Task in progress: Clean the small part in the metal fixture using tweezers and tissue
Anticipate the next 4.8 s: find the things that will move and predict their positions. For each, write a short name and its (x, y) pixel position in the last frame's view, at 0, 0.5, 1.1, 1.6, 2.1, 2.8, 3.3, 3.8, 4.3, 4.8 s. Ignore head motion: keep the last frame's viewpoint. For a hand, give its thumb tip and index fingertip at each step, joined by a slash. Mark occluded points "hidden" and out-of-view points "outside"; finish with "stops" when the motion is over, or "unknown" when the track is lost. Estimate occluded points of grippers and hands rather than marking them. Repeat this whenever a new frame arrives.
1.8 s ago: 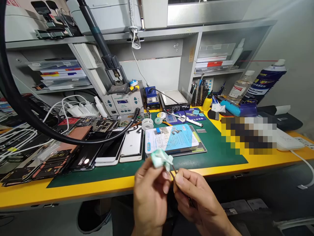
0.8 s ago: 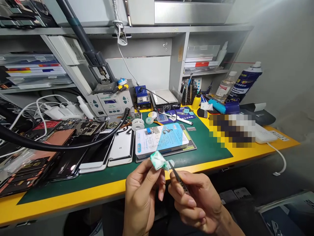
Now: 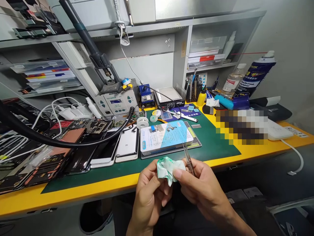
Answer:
green-stained white tissue: (170, 168) (170, 167) (170, 172) (169, 172) (169, 175) (169, 177) (172, 175) (175, 171) (173, 176) (172, 177)
left hand: (166, 168)/(168, 172) (158, 168)/(161, 172) (155, 171)/(157, 176) (153, 174)/(158, 175) (157, 172)/(164, 176) (156, 170)/(162, 177) (160, 169)/(164, 180) (162, 171)/(169, 176) (159, 174)/(165, 183) (157, 173)/(162, 182)
right hand: (175, 169)/(182, 176) (175, 165)/(187, 172) (178, 164)/(192, 173) (176, 167)/(191, 174) (175, 172)/(187, 178) (174, 173)/(184, 179) (174, 173)/(184, 179) (179, 169)/(191, 175) (181, 169)/(193, 173) (180, 168)/(193, 173)

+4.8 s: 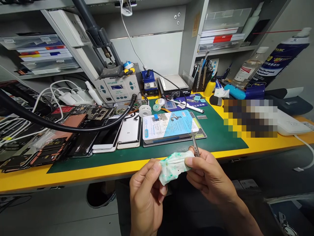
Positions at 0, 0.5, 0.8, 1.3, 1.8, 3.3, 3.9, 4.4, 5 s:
green-stained white tissue: (175, 166) (177, 165) (176, 164) (175, 161) (177, 172) (177, 175) (179, 184) (181, 186) (177, 176)
metal tweezers: (195, 146) (198, 146) (196, 145) (200, 147) (193, 148) (190, 148) (188, 152) (190, 155) (196, 152)
left hand: (160, 162)/(164, 170) (158, 161)/(163, 174) (157, 160)/(163, 173) (158, 159)/(159, 164) (173, 153)/(171, 157) (170, 158)/(168, 171) (170, 165)/(168, 179) (170, 171)/(170, 186) (169, 157)/(167, 172)
right hand: (185, 157)/(197, 163) (187, 158)/(199, 163) (188, 156)/(200, 163) (188, 155)/(198, 163) (183, 160)/(185, 165) (177, 160)/(182, 168) (175, 170)/(183, 176) (176, 175)/(182, 180) (186, 167)/(185, 171)

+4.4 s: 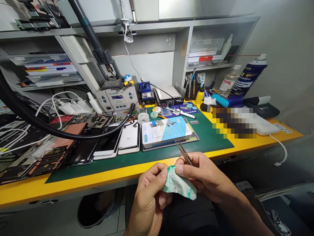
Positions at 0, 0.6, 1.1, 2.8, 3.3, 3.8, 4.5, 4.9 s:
green-stained white tissue: (178, 183) (175, 173) (173, 151) (167, 134) stops
metal tweezers: (184, 153) (189, 151) (206, 138) (194, 105) (193, 109) (188, 115) (182, 128) (178, 128)
small black and silver phone part: (171, 124) (171, 124) (171, 124) hidden (174, 126) (171, 127) (165, 130) (165, 130)
left hand: (169, 167)/(169, 181) (167, 155)/(165, 170) (168, 143)/(163, 151) unknown
right hand: (174, 170)/(179, 175) (181, 163)/(181, 168) (195, 142)/(193, 149) (193, 107)/(192, 108) (193, 111)/(191, 111) (189, 115)/(186, 118) (184, 129)/(183, 132) (182, 129)/(180, 131)

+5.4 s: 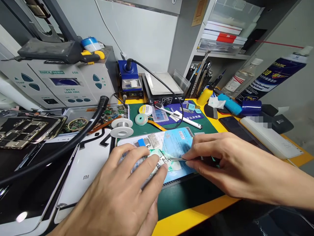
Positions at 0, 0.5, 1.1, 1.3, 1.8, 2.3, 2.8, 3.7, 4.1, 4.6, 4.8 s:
left hand: (157, 185)/(167, 169) (158, 185)/(167, 170) (156, 189)/(167, 169) (156, 189)/(167, 169) (158, 191)/(167, 170) (154, 192)/(166, 171) (154, 193)/(167, 172) (151, 191)/(166, 171) stops
right hand: (191, 165)/(187, 170) (192, 167)/(196, 177) (193, 164)/(191, 168) (192, 168)/(190, 173) (192, 167)/(192, 171) (194, 168)/(197, 176) (194, 169)/(196, 177) (192, 165)/(189, 170) (189, 166)/(187, 172) (191, 167)/(198, 179) (190, 167)/(198, 179)

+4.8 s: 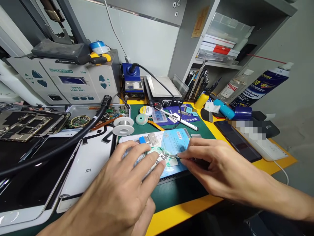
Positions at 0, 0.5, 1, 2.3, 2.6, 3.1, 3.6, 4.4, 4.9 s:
metal tweezers: (179, 156) (180, 158) (186, 152) (189, 155) (189, 153) (185, 152) (183, 152) (180, 152) (178, 153)
small metal plate with blue tab: (150, 138) (150, 138) (150, 138) (150, 138) (150, 138) (152, 137) (158, 139) (164, 141) (164, 143)
left hand: (150, 184)/(168, 166) (152, 182)/(165, 165) (152, 180)/(168, 165) (144, 145)/(141, 141) (146, 147)/(144, 141) (154, 145)/(149, 137) (163, 140)/(157, 136) (163, 142)/(165, 142) (163, 142)/(167, 145)
right hand: (187, 163)/(193, 174) (186, 166)/(188, 174) (189, 156)/(187, 162) (194, 156)/(191, 161) (192, 155)/(193, 163) (188, 155)/(189, 160) (187, 155)/(185, 160) (185, 155)/(181, 160) (191, 160)/(185, 165)

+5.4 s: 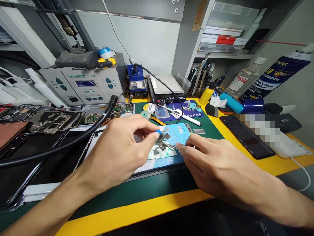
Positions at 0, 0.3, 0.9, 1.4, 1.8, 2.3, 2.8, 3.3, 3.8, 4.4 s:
green-stained white tissue: (161, 152) (161, 152) (161, 152) (161, 152) (161, 152) (161, 152) (161, 152) (161, 152) (167, 150) (167, 147)
metal tweezers: (179, 147) (184, 148) (186, 146) (199, 147) (203, 146) (209, 155) (204, 155) (204, 155) (196, 152) (192, 153)
small metal plate with blue tab: (162, 134) (161, 135) (163, 134) (164, 135) (164, 135) (162, 133) (160, 133) (158, 133) (157, 134) (150, 130)
left hand: (159, 134)/(162, 136) (158, 134)/(161, 135) (160, 134)/(163, 134) (163, 134)/(164, 135) (162, 137)/(163, 136) (162, 135)/(160, 129) (163, 136)/(156, 130) (159, 134)/(152, 130) (160, 134)/(154, 130) (151, 126)/(147, 129)
right hand: (191, 156)/(189, 163) (188, 154)/(180, 153) (187, 151)/(184, 153) (201, 151)/(196, 152) (205, 150)/(203, 154) (213, 159)/(208, 161) (206, 157)/(206, 164) (208, 157)/(205, 162) (200, 155)/(201, 161) (201, 155)/(203, 161)

